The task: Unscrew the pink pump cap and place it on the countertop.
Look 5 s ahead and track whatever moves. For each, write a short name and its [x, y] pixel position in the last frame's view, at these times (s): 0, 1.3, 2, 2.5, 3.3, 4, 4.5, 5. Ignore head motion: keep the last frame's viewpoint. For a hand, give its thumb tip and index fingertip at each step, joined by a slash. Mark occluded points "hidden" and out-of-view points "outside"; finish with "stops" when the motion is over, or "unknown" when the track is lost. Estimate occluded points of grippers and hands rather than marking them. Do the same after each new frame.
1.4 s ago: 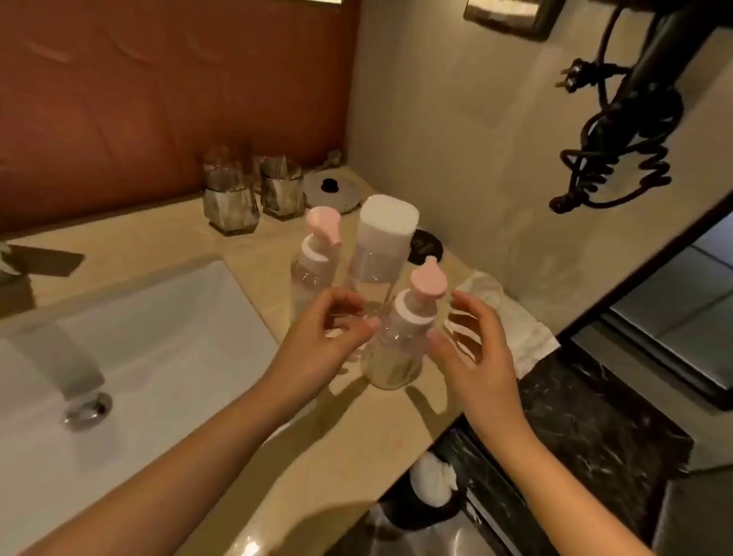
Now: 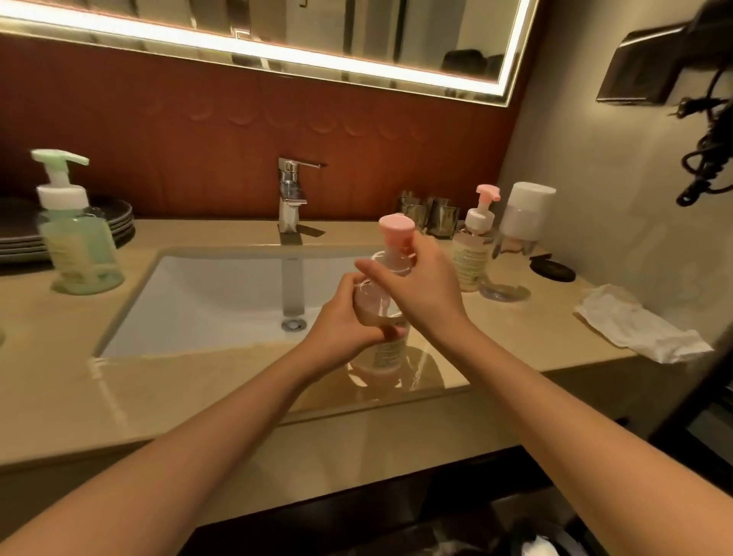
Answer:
clear pink labeled bottle: [380, 329] [385, 327] [385, 327] [385, 329] [384, 328] [383, 328] [385, 330] [451, 318]
pink pump cap: [395, 244] [394, 248] [395, 247] [395, 246] [392, 248] [393, 247] [396, 248] [571, 180]
left hand: [407, 328]/[378, 270] [412, 331]/[378, 278] [406, 337]/[378, 275] [405, 338]/[376, 275] [405, 337]/[376, 277] [405, 340]/[374, 276] [399, 344]/[378, 281] [473, 341]/[448, 279]
right hand: [355, 257]/[388, 239] [377, 276]/[382, 238] [372, 260]/[399, 226] [375, 259]/[402, 238] [383, 275]/[394, 228] [371, 267]/[402, 230] [374, 271]/[395, 229] [543, 187]/[545, 175]

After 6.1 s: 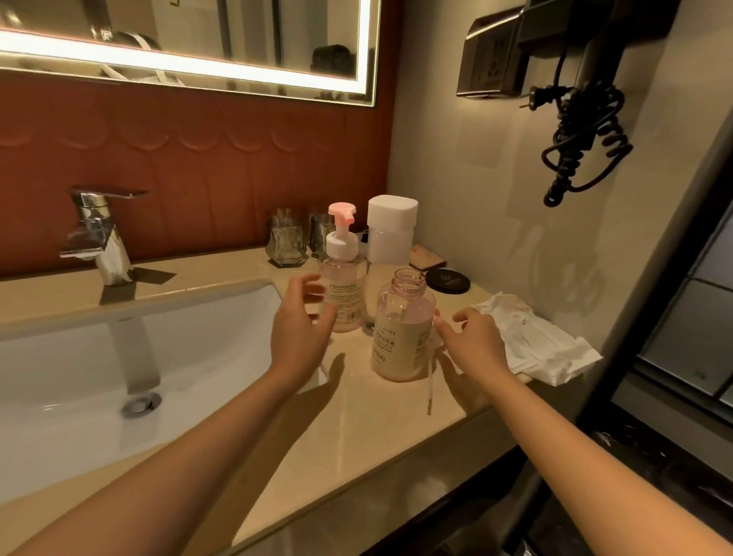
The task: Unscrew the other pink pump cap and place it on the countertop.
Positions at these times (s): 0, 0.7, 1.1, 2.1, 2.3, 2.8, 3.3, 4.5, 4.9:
clear pink labeled bottle: [344, 292] [338, 301] [324, 336] [168, 454] [163, 459] [166, 455] [166, 456] [171, 452] [172, 449]
pink pump cap: [341, 230] [339, 235] [318, 260] [148, 334] [155, 331] [150, 329] [145, 332] [155, 329] [153, 330]
left hand: [337, 298]/[322, 270] [358, 302]/[325, 254] [341, 340]/[310, 279] [199, 451]/[142, 370] [198, 448]/[136, 372] [201, 449]/[134, 368] [200, 454]/[135, 370] [204, 448]/[135, 361] [203, 454]/[132, 361]
right hand: [436, 310]/[452, 313] [436, 322]/[441, 312] [441, 327]/[443, 314] [87, 386]/[143, 323] [83, 387]/[151, 310] [90, 381]/[145, 313] [80, 388]/[147, 299] [100, 376]/[151, 321] [84, 378]/[153, 329]

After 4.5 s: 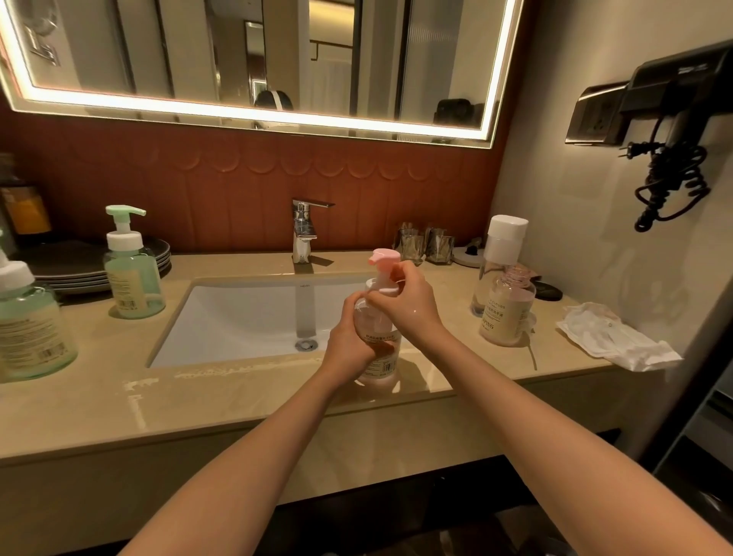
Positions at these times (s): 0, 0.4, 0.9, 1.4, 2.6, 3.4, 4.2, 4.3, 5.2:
clear pink labeled bottle: [377, 340] [377, 339] [378, 339] [377, 338] [377, 337] [377, 337] [376, 338] [377, 338] [412, 331]
pink pump cap: [384, 272] [384, 272] [382, 271] [381, 272] [384, 271] [383, 272] [381, 274] [382, 274] [569, 242]
left hand: [397, 339]/[368, 288] [396, 342]/[367, 288] [396, 343]/[367, 289] [394, 342]/[367, 289] [395, 348]/[362, 291] [395, 349]/[363, 293] [398, 346]/[363, 296] [398, 347]/[363, 295] [434, 352]/[400, 297]
right hand: [365, 287]/[382, 268] [361, 286]/[384, 271] [364, 286]/[378, 265] [365, 291]/[375, 265] [364, 285]/[387, 262] [369, 289]/[382, 264] [373, 291]/[383, 261] [369, 290]/[384, 258] [552, 236]/[551, 240]

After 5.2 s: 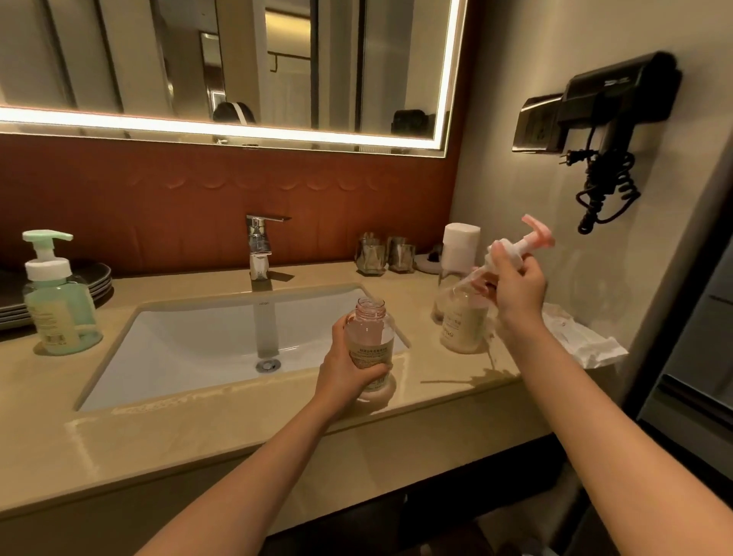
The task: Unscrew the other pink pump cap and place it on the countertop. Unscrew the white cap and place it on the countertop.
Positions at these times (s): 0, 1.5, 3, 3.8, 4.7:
clear pink labeled bottle: [467, 318] [467, 318] [482, 291] [479, 302] [479, 302]
clear pink labeled bottle: [369, 347] [423, 275] [423, 275] [423, 275] hidden
pink pump cap: [515, 249] [495, 299] hidden hidden [506, 298]
tall clear bottle with frosted top: [452, 273] [452, 273] [452, 273] [451, 287] [417, 321]
white cap: [462, 234] [462, 234] [462, 234] [460, 237] [421, 253]
left hand: [392, 368]/[356, 312] [416, 299]/[399, 278] [436, 302]/[428, 282] [466, 305]/[447, 281] [433, 344]/[413, 309]
right hand: [498, 244]/[499, 248] [481, 292]/[499, 289] [471, 274]/[498, 252] [487, 259]/[495, 249] [398, 259]/[408, 240]

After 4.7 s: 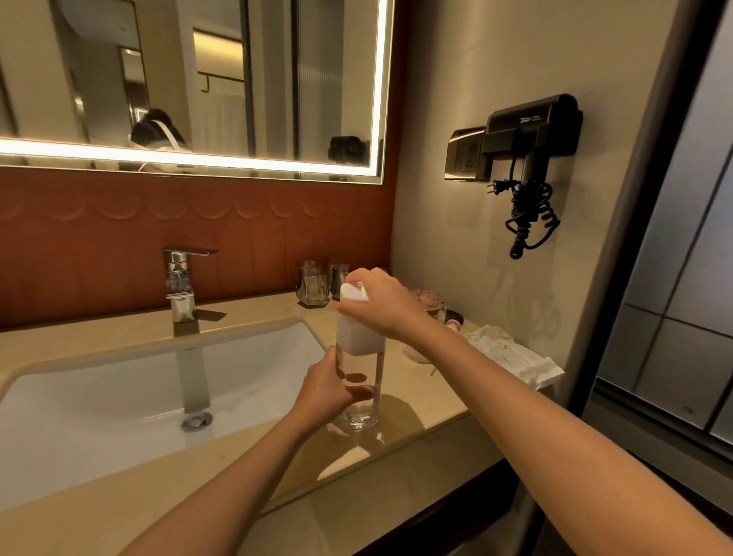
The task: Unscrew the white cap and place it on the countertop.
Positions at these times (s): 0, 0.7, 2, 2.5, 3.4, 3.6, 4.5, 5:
right hand: [335, 299]/[345, 277] [319, 286]/[338, 257] [332, 301]/[337, 285] [328, 295]/[347, 281] [321, 288]/[346, 269] [333, 299]/[325, 278] [336, 301]/[333, 281] [339, 302]/[341, 281]

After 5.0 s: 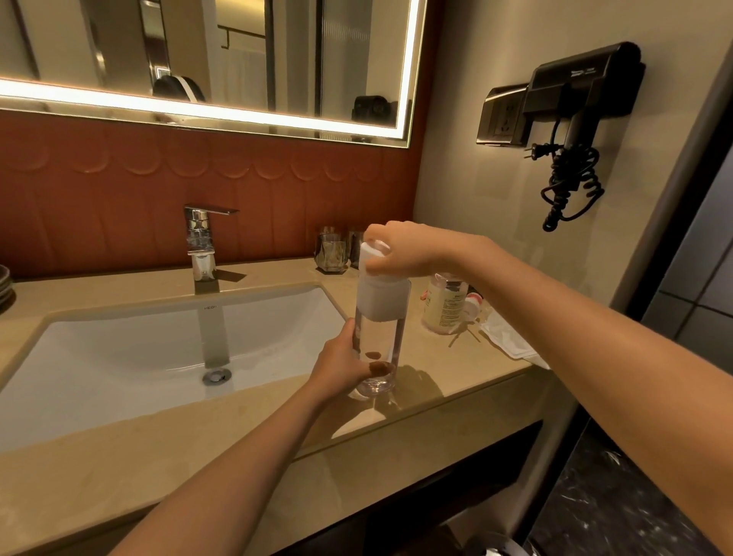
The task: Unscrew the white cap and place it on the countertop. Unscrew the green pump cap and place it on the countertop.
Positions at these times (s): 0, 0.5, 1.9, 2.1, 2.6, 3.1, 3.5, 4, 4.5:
tall clear bottle with frosted top: [379, 328] [380, 328] [379, 327] [379, 326] [380, 325] [411, 309] [418, 303] [418, 303] hidden
white cap: [378, 254] [378, 255] [380, 254] [380, 250] [453, 317] [453, 343] [456, 350] [456, 350] hidden
left hand: [395, 363]/[370, 324] [394, 365]/[369, 324] [392, 370]/[369, 328] [391, 370]/[367, 328] [396, 372]/[369, 327] [424, 345]/[395, 311] [395, 327]/[370, 305] [92, 389]/[72, 373] outside
right hand: [363, 264]/[364, 243] [355, 250]/[368, 239] [345, 243]/[387, 240] [357, 255]/[384, 248] [437, 323]/[446, 304] [442, 356]/[445, 320] [440, 322]/[439, 314] [187, 365]/[184, 348] outside

